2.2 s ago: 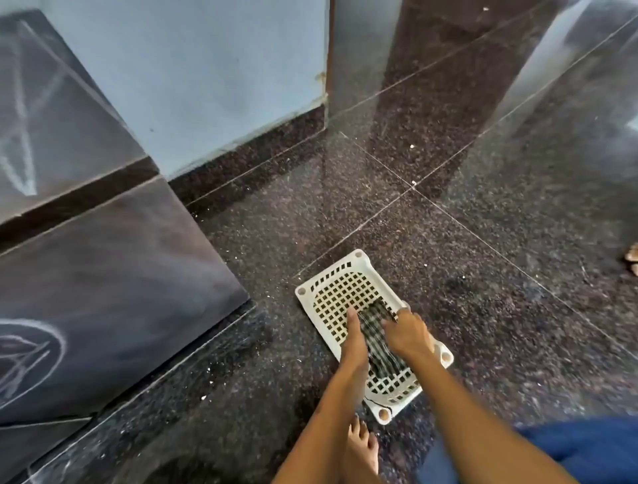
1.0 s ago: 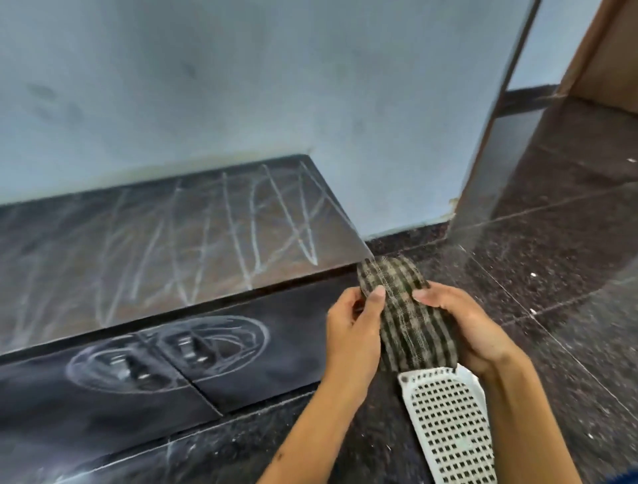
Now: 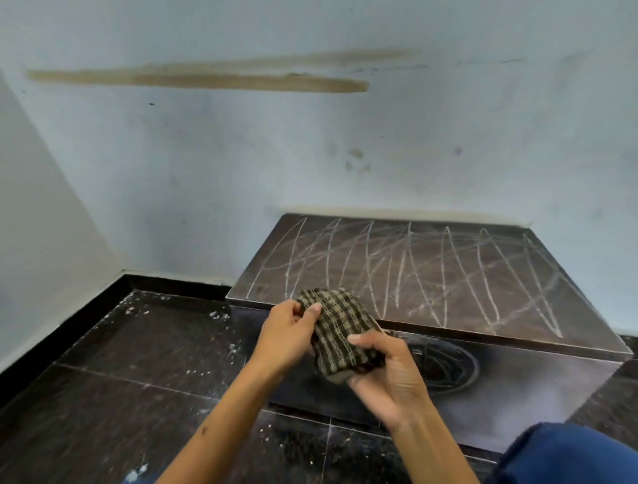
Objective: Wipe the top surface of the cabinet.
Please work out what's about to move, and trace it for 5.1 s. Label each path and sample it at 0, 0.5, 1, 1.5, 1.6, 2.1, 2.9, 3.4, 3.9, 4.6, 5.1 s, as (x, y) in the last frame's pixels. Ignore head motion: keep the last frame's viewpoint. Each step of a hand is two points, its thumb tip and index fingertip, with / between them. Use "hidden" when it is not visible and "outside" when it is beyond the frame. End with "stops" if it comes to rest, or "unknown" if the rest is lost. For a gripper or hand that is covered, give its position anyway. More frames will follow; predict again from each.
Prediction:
green checkered rag: (340, 331) (292, 269) (262, 269) (264, 272) (265, 272) (254, 272) (268, 253) (269, 253) (270, 259) (273, 253) (274, 249)
left hand: (317, 301)/(313, 320) (236, 254)/(238, 269) (217, 256)/(235, 276) (211, 254)/(235, 277) (209, 252)/(236, 276) (208, 252)/(245, 277) (219, 239)/(243, 267) (232, 245)/(251, 264) (227, 242)/(247, 266) (233, 248)/(249, 264) (240, 244)/(254, 259)
right hand: (342, 344)/(329, 305) (290, 271)/(294, 241) (234, 286)/(255, 257) (229, 291)/(242, 267) (233, 287)/(242, 265) (220, 288)/(232, 267) (238, 262)/(251, 245) (243, 263)/(254, 245) (242, 271)/(255, 252) (248, 269)/(256, 246) (251, 262)/(259, 241)

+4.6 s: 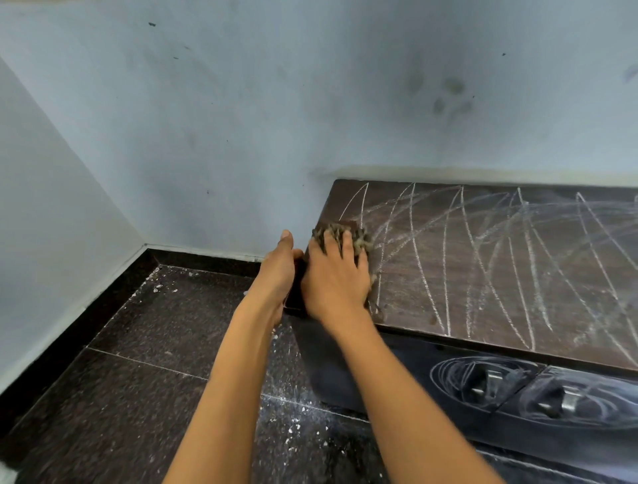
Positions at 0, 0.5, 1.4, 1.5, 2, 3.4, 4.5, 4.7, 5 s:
green checkered rag: (340, 239) (341, 233) (345, 236) (346, 225) (347, 225) (350, 189) (344, 177) (365, 177) (342, 177)
left hand: (287, 234)/(305, 252) (296, 229)/(311, 245) (313, 238)/(329, 245) (309, 239)/(326, 256) (308, 245)/(301, 231) (316, 264)/(310, 237) (324, 259)/(317, 231) (326, 259)/(320, 231) (330, 256)/(324, 227)
right hand: (308, 264)/(315, 229) (312, 253)/(318, 221) (308, 263)/(319, 223) (312, 245)/(322, 212) (313, 241)/(324, 213) (326, 205)/(329, 185) (325, 193)/(323, 177) (347, 191)/(350, 171) (334, 191)/(327, 176)

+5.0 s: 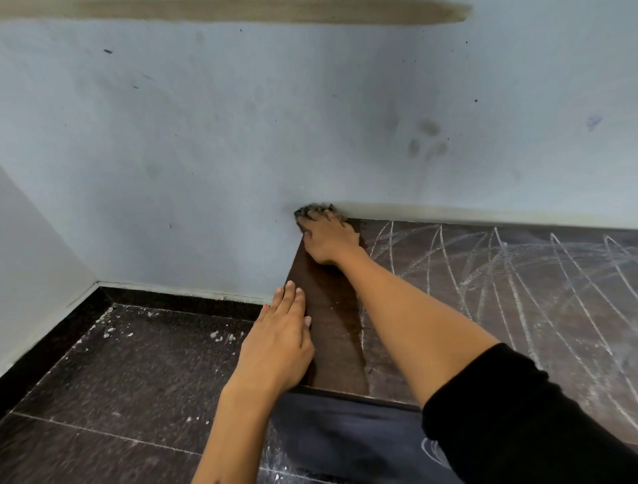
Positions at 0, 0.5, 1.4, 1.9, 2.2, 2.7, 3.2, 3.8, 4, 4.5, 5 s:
green checkered rag: (318, 215) (348, 213) (362, 214) (367, 224) (368, 245) (371, 269) (377, 288) (384, 317) (388, 326) (390, 325) (394, 310)
left hand: (306, 307)/(299, 273) (309, 309)/(302, 273) (320, 308)/(312, 273) (324, 309)/(312, 274) (325, 310)/(312, 274) (322, 311)/(311, 276) (322, 311)/(310, 278) (330, 291)/(315, 267) (334, 303)/(319, 272) stops
right hand: (309, 230)/(302, 212) (330, 228)/(327, 208) (347, 225)/(348, 207) (341, 237)/(347, 214) (340, 261)/(343, 236) (339, 284)/(345, 257) (343, 306)/(347, 275) (350, 345)/(355, 303) (354, 353)/(355, 311) (356, 359)/(357, 321) (361, 339)/(361, 303)

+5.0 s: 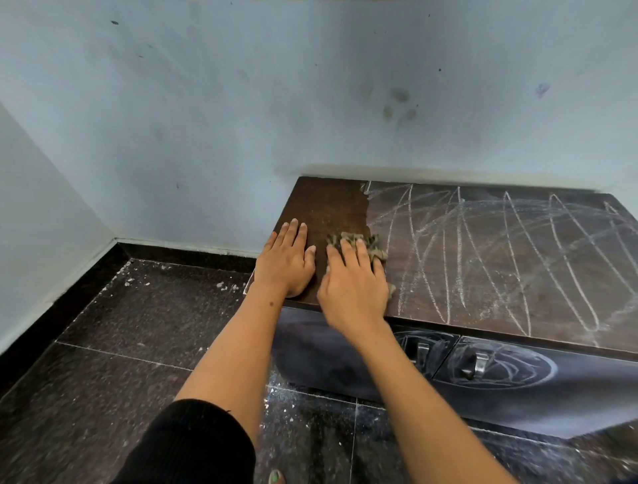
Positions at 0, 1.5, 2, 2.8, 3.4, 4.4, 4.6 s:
green checkered rag: (356, 248) (379, 244) (382, 240) (389, 256) (388, 241) (387, 231) (391, 257)
left hand: (310, 244)/(301, 220) (332, 230)/(319, 211) stops
right hand: (328, 269)/(332, 244) (355, 264)/(355, 238) (359, 260)/(359, 234) (365, 276)/(363, 252) (363, 256)/(363, 233) (366, 243)/(362, 226) (370, 280)/(368, 256)

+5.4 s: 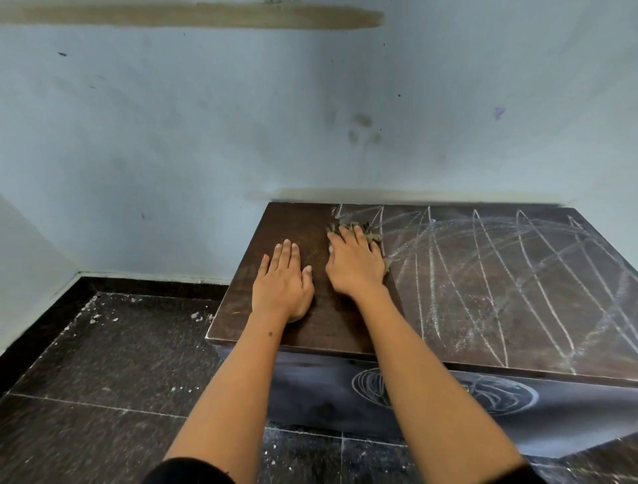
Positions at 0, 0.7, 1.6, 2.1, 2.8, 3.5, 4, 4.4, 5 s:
green checkered rag: (354, 236) (356, 250) (362, 203) (360, 204) (342, 218) (382, 211) (387, 229) (385, 224) (392, 261)
left hand: (305, 264)/(293, 241) (305, 264)/(292, 241) (305, 263)/(292, 239) (305, 263)/(294, 240) (307, 263)/(291, 241) (338, 259)/(323, 235) stops
right hand: (332, 247)/(331, 227) (333, 265)/(334, 242) (340, 210)/(349, 195) (340, 211)/(346, 196) (322, 229)/(318, 210) (363, 221)/(365, 203) (365, 241)/(365, 222) (363, 235)/(361, 218) (371, 279)/(366, 255)

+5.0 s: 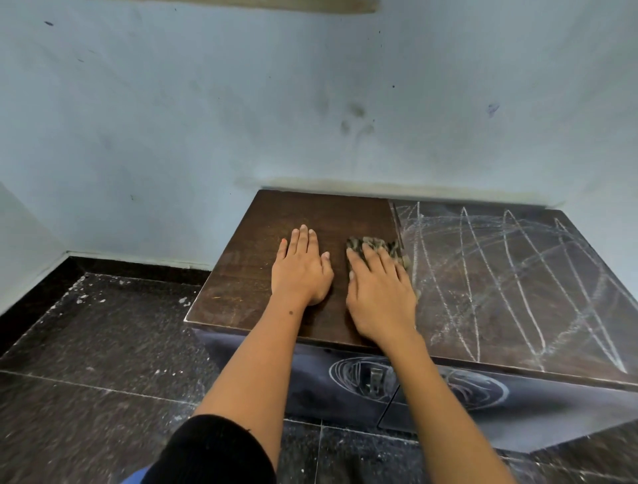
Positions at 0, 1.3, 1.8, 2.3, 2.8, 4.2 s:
green checkered rag: (376, 253) (388, 281) (398, 296) (394, 284) (395, 269) (437, 276)
left hand: (323, 250)/(309, 227) (338, 266)/(314, 242) (338, 266)/(314, 242) (347, 267)/(332, 241) (355, 265)/(334, 240) (378, 264)/(361, 239)
right hand: (353, 271)/(351, 247) (366, 304)/(363, 277) (375, 322)/(370, 297) (373, 303)/(367, 279) (375, 287)/(370, 263) (418, 295)/(408, 270)

